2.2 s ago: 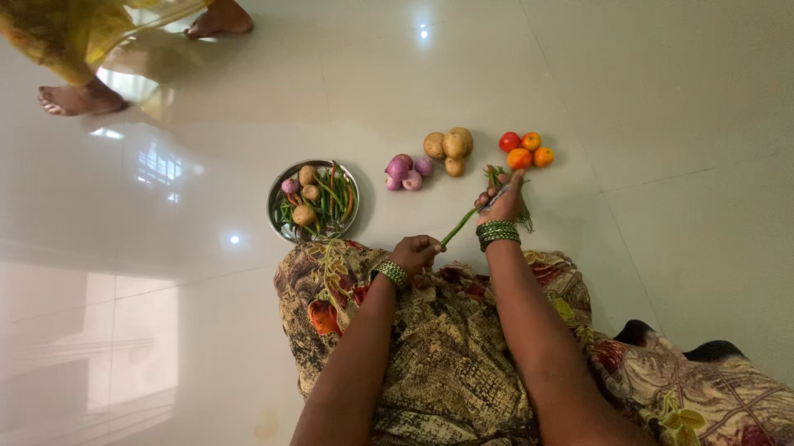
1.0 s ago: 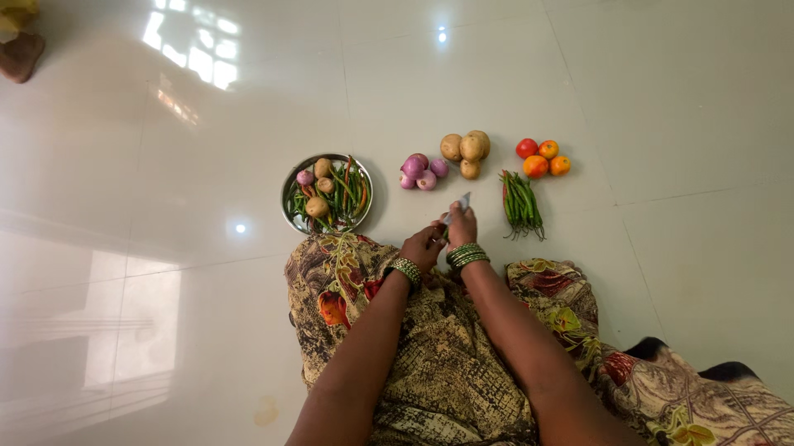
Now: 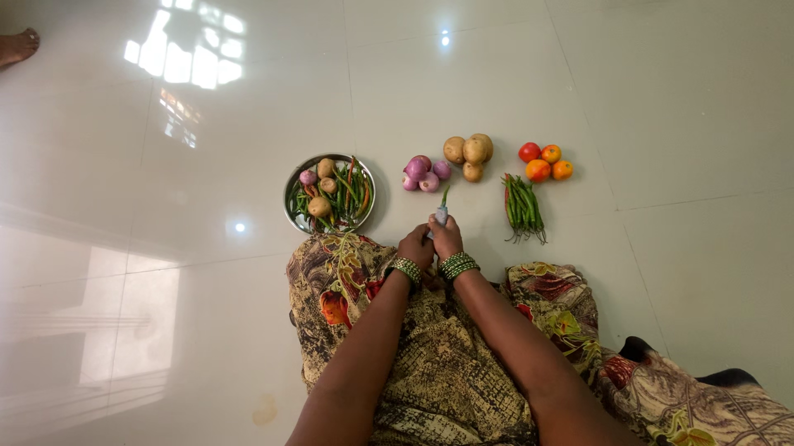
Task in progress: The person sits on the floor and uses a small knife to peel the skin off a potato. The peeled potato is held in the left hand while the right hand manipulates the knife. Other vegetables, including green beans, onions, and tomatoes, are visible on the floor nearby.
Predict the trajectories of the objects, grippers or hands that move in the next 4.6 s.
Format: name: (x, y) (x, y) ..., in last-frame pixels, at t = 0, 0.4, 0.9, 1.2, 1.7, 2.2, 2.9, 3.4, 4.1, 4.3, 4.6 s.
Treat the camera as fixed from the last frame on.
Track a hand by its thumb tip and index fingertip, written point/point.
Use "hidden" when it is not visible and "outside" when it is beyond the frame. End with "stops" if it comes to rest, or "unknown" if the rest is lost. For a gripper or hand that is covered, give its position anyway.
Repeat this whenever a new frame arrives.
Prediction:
long green chili: (443, 204) (450, 233) (466, 231) (451, 213) (452, 204) (466, 230) (445, 203) (454, 232) (445, 208) stops
small blue-grey knife: (440, 217) (467, 210) (502, 208) (477, 209) (450, 212) (496, 205) (444, 214) (471, 207) (478, 206) (442, 212) (446, 216)
left hand: (429, 238)/(431, 225) (447, 247)/(441, 246) (449, 248)/(444, 250) (440, 237)/(438, 240) (439, 241)/(438, 235) (450, 245)/(451, 252) (432, 234)/(434, 228) (445, 240)/(447, 252) (433, 227)/(440, 239) (428, 224)/(432, 227) (437, 235)/(436, 230)
right hand: (431, 218)/(431, 219) (458, 207)/(456, 212) (501, 200)/(496, 199) (473, 200)/(471, 200) (444, 211)/(441, 212) (495, 197)/(487, 198) (437, 215)/(430, 219) (469, 200)/(458, 208) (479, 196)/(465, 204) (442, 208)/(430, 218) (441, 211)/(434, 224)

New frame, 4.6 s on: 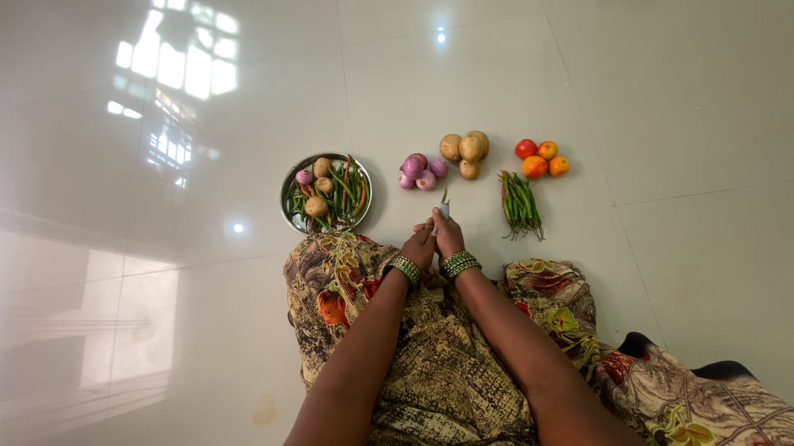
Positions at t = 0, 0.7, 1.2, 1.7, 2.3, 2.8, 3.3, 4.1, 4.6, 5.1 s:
long green chili: (444, 202) (456, 227) (433, 201) (424, 199) (514, 167) (536, 194) (531, 187) (532, 186) (535, 187) (537, 202)
small blue-grey knife: (442, 213) (477, 204) (485, 198) (439, 213) (526, 187) (544, 194) (538, 196) (540, 196) (550, 188) (459, 224)
left hand: (433, 233)/(433, 228) (443, 235)/(443, 252) (424, 221)/(432, 232) (420, 220)/(430, 231) (438, 236)/(437, 239) (445, 243)/(441, 246) stops
right hand: (437, 208)/(431, 221) (481, 190)/(468, 204) (475, 195)/(472, 192) (423, 215)/(426, 222) (510, 187)/(516, 186) (536, 201)/(546, 201) (535, 206)/(540, 196) (537, 202)/(540, 191) (544, 192)/(552, 183) (457, 229)/(458, 223)

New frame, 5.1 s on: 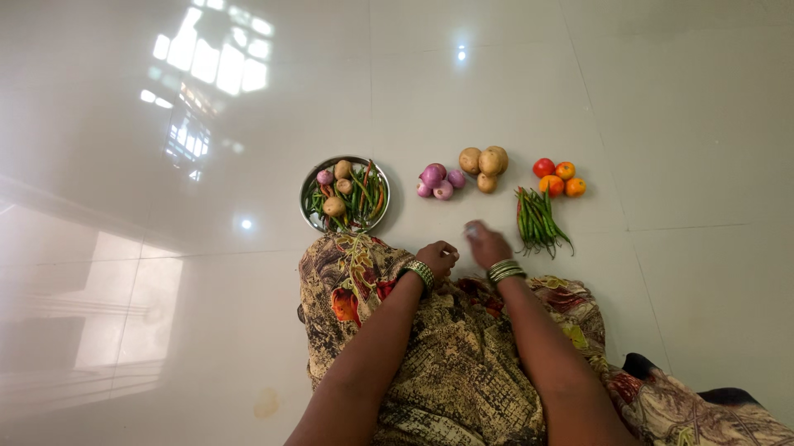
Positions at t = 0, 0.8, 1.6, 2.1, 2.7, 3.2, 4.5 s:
small blue-grey knife: (471, 232) (432, 266) (429, 271) (430, 272) (436, 271) hidden hidden
yellow-brown potato: (334, 207) (334, 207) (325, 202) (363, 190) (398, 211) (311, 206) hidden
left hand: (457, 255)/(454, 254) (434, 232)/(431, 233) (348, 206)/(324, 202) (370, 193)/(354, 187) (404, 210)/(387, 206) (304, 201)/(314, 203) (334, 329)/(330, 321)
right hand: (469, 237)/(470, 231) (452, 289)/(436, 259) (431, 280)/(426, 260) (432, 280)/(428, 261) (441, 279)/(437, 265) (564, 295)/(579, 280) (415, 272)/(413, 266)

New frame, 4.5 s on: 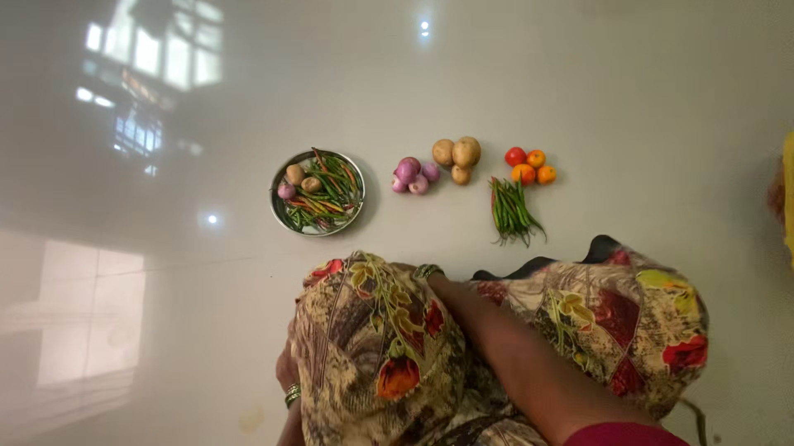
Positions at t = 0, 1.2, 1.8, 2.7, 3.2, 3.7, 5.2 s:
small blue-grey knife: hidden (428, 235) (460, 178) (434, 188) (447, 186) (432, 192) (440, 182)
yellow-brown potato: hidden (213, 317) (446, 193) (427, 193) (440, 200) stops
left hand: (327, 359)/(321, 351) (192, 325)/(222, 307) (427, 179)/(451, 208) (405, 186)/(436, 200) (419, 189)/(442, 212) (416, 191)/(440, 203) (419, 192)/(438, 204)
right hand: (398, 283)/(395, 277) (426, 247)/(432, 226) (464, 179)/(467, 170) (441, 198)/(440, 190) (453, 187)/(450, 184) (442, 203)/(439, 192) (449, 185)/(445, 181)

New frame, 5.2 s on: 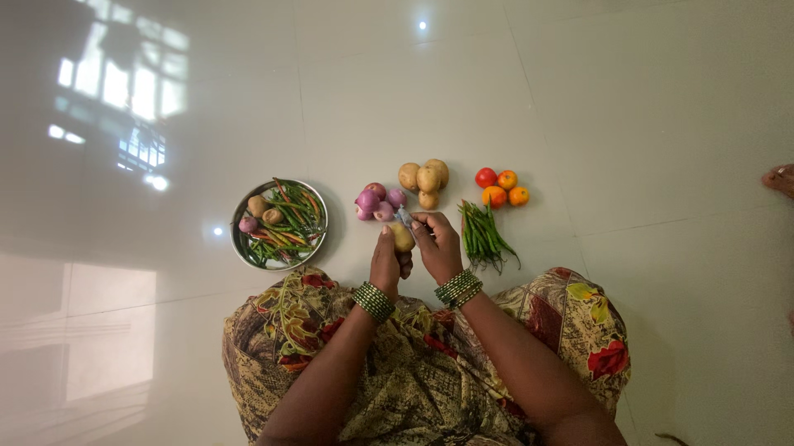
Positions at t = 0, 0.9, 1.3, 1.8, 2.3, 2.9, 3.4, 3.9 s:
small blue-grey knife: (406, 219) (408, 217) (400, 229) (400, 230) (409, 240) (414, 230) (405, 241) (396, 240)
right hand: (414, 224)/(412, 218) (417, 225)/(413, 217) (410, 239)/(404, 223) (411, 237)/(407, 225) (413, 243)/(411, 232) (422, 234)/(418, 227) (409, 246)/(409, 231) (404, 250)/(404, 231)

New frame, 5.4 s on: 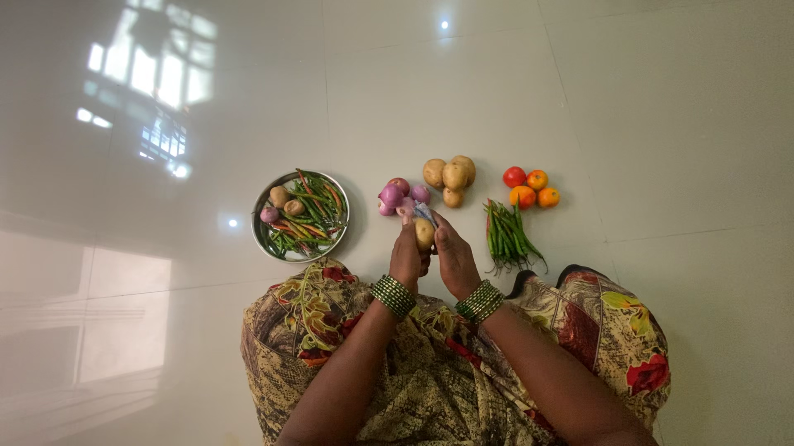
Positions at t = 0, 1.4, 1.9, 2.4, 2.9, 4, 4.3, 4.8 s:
yellow-brown potato: (423, 233) (416, 234) (423, 232) (406, 227) (418, 230) (417, 228) hidden hidden
left hand: (404, 216)/(428, 239) (398, 207)/(421, 232) (405, 210)/(427, 235) (385, 206)/(412, 222) (397, 210)/(420, 235) (398, 204)/(414, 214) (411, 215)/(427, 217) (414, 226)/(421, 230)
right hand: (441, 232)/(428, 209) (427, 237)/(417, 215) (436, 228)/(428, 208) (419, 244)/(412, 215) (428, 230)/(423, 206) (421, 244)/(420, 212) (427, 243)/(428, 211) (430, 240)/(431, 215)

